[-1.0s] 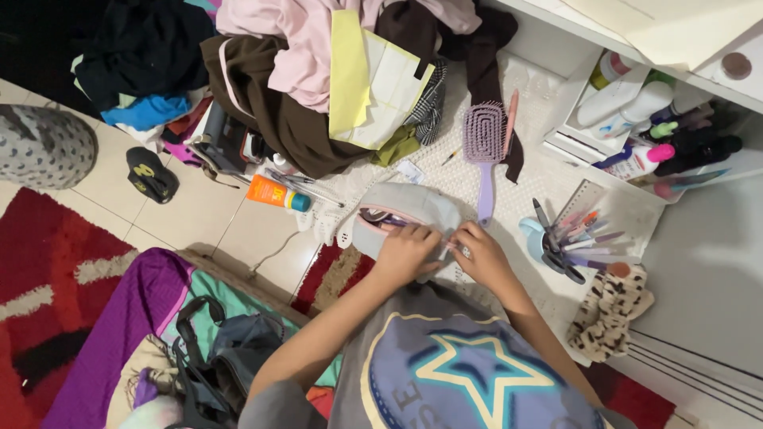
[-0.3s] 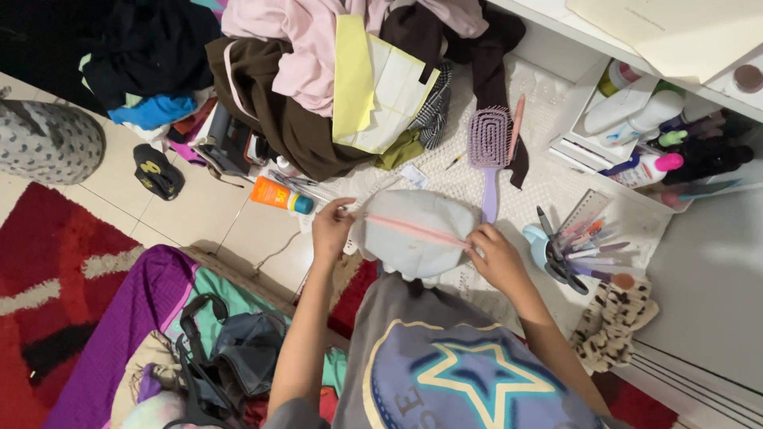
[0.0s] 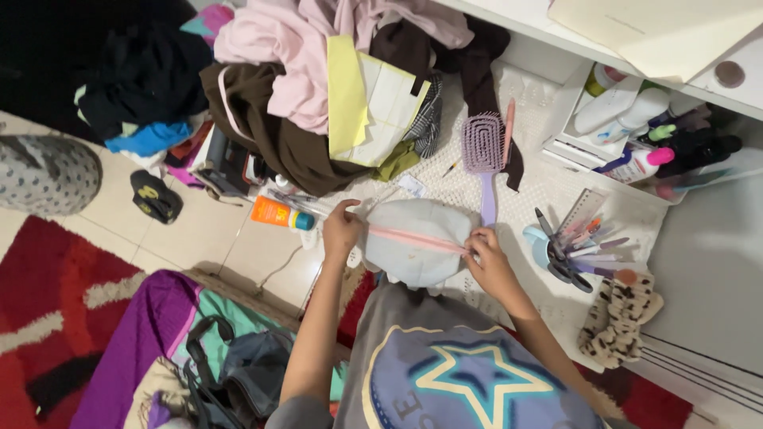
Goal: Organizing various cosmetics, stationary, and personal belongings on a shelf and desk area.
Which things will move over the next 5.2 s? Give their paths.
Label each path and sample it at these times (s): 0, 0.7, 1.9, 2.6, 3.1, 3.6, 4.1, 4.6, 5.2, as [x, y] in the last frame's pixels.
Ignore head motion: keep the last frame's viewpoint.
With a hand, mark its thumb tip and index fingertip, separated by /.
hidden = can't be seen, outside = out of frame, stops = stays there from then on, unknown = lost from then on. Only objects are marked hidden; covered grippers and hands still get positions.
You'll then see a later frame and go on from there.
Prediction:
grey pouch with pink zipper: [415, 241] [378, 204] [387, 210] stops
slim pink pen: [508, 131] [508, 131] [508, 131] [508, 131] [508, 131] [508, 131] [514, 118] [556, 138] hidden
left hand: [354, 219]/[357, 202] [326, 175]/[330, 165] [435, 182]/[440, 178] [596, 241]/[596, 229] [615, 254]/[622, 248] [593, 262]/[617, 236] [530, 137]/[521, 127] [566, 144]/[562, 136] [571, 160]/[562, 152]
right hand: [462, 254]/[464, 246] [421, 236]/[426, 230] [523, 215]/[537, 210] [582, 276]/[605, 267] [619, 280]/[616, 267] [605, 282]/[630, 259] [604, 300]/[626, 284] [637, 242]/[651, 228] [612, 252]/[622, 250]

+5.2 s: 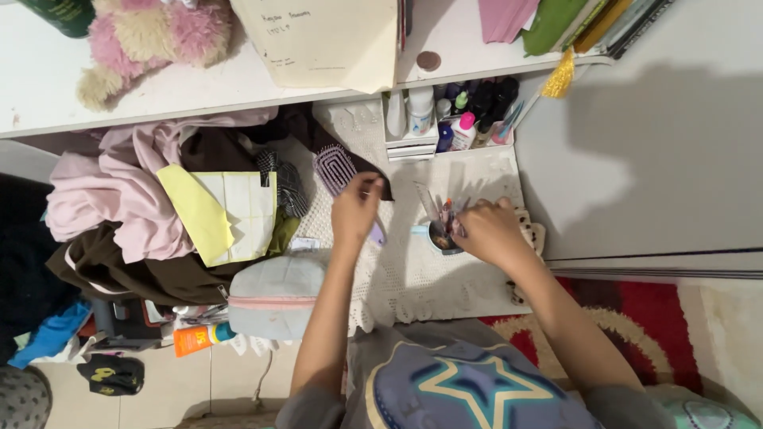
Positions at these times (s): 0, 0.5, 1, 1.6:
dark brown garment: [298, 127] [292, 143] [251, 149] [112, 191]
left hand: [380, 183]/[375, 177] [324, 146]/[314, 134] [242, 127]/[241, 130] [61, 207]/[38, 199]
right hand: [456, 236]/[464, 230] [469, 228]/[469, 228] [464, 225]/[463, 224] [343, 237]/[344, 217]

